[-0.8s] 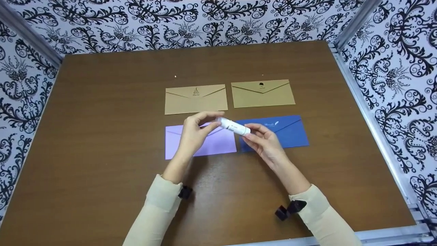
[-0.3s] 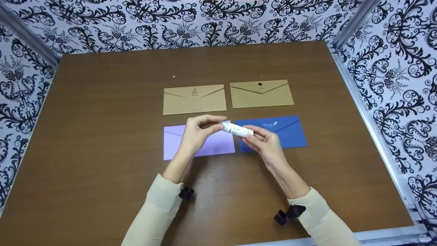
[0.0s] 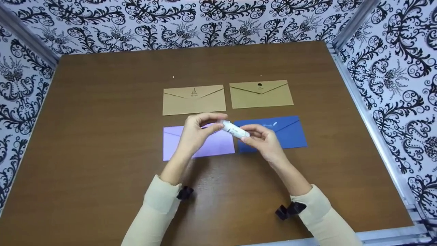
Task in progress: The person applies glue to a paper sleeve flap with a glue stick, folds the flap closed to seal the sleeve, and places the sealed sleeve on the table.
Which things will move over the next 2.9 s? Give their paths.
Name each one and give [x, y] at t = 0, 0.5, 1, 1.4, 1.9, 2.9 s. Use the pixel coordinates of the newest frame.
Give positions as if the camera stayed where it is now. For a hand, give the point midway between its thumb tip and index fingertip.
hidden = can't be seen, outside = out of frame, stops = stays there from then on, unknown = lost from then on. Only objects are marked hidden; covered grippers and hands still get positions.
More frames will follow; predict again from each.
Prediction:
white glue stick: [235, 130] [237, 136] [247, 120] [271, 100] [292, 94] hidden
left hand: [227, 123] [233, 130] [235, 129] [232, 133] [227, 135] unknown
right hand: [243, 136] [236, 140] [249, 127] [271, 106] [293, 97] unknown

